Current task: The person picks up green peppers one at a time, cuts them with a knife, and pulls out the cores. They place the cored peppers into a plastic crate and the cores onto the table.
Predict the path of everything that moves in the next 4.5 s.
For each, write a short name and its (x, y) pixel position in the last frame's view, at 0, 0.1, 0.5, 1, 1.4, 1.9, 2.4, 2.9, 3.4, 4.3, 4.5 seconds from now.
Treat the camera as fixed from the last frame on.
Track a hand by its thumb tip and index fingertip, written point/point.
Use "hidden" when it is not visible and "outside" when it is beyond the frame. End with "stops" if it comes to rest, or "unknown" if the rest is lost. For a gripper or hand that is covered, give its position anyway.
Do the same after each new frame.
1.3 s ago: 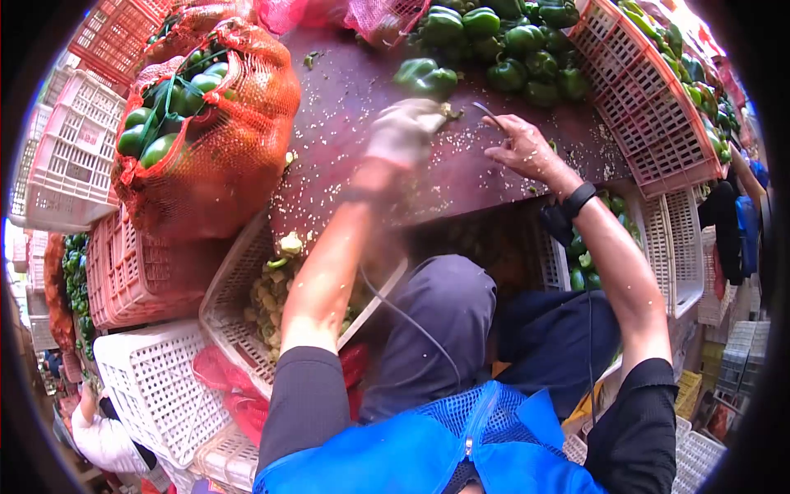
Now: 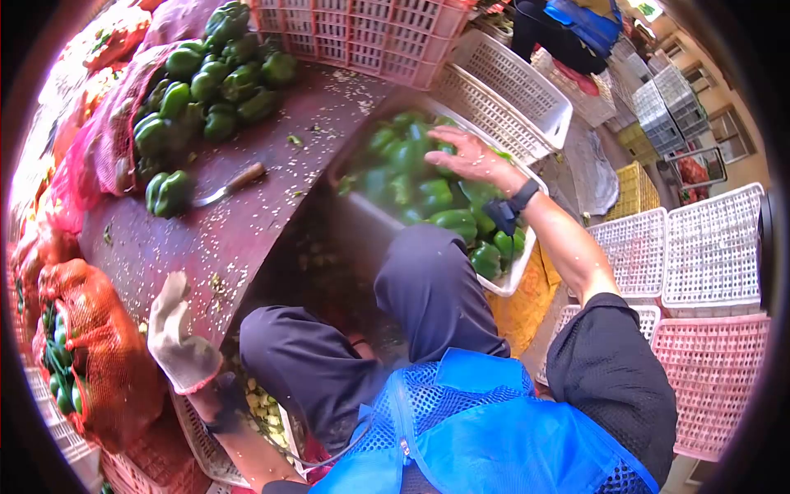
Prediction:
left hand: (191, 319)/(185, 300) (200, 294)/(199, 272) (296, 155)/(320, 134) (310, 157)/(330, 137) (313, 158)/(332, 139) (302, 158)/(315, 151) (303, 157)/(319, 147) (286, 162)/(305, 148) (291, 157)/(307, 146) (289, 155)/(305, 139) (282, 165)/(295, 148)
right hand: (428, 159)/(429, 132) (459, 167)/(460, 138) (468, 239)/(473, 199) (492, 210)/(499, 185) (498, 215)/(502, 182) (474, 259)/(478, 221) (473, 249)/(479, 208) (427, 238)/(421, 208) (421, 204)/(413, 175) (400, 152)/(395, 122) (372, 180)/(376, 143)

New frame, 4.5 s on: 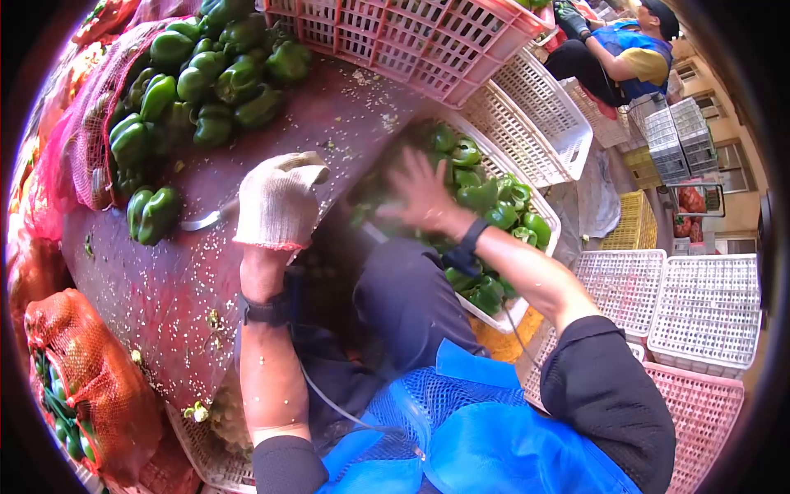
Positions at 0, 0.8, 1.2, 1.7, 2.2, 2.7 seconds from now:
left hand: (291, 198)/(308, 179) (297, 192)/(322, 175) (301, 194)/(321, 183) (313, 193)/(332, 180) (250, 204)/(251, 185) (145, 212)/(144, 197)
right hand: (388, 208)/(396, 163) (469, 218)/(478, 177) (467, 198)/(477, 166) (393, 248)/(378, 211) (378, 223)/(359, 203) (237, 213)/(224, 203)

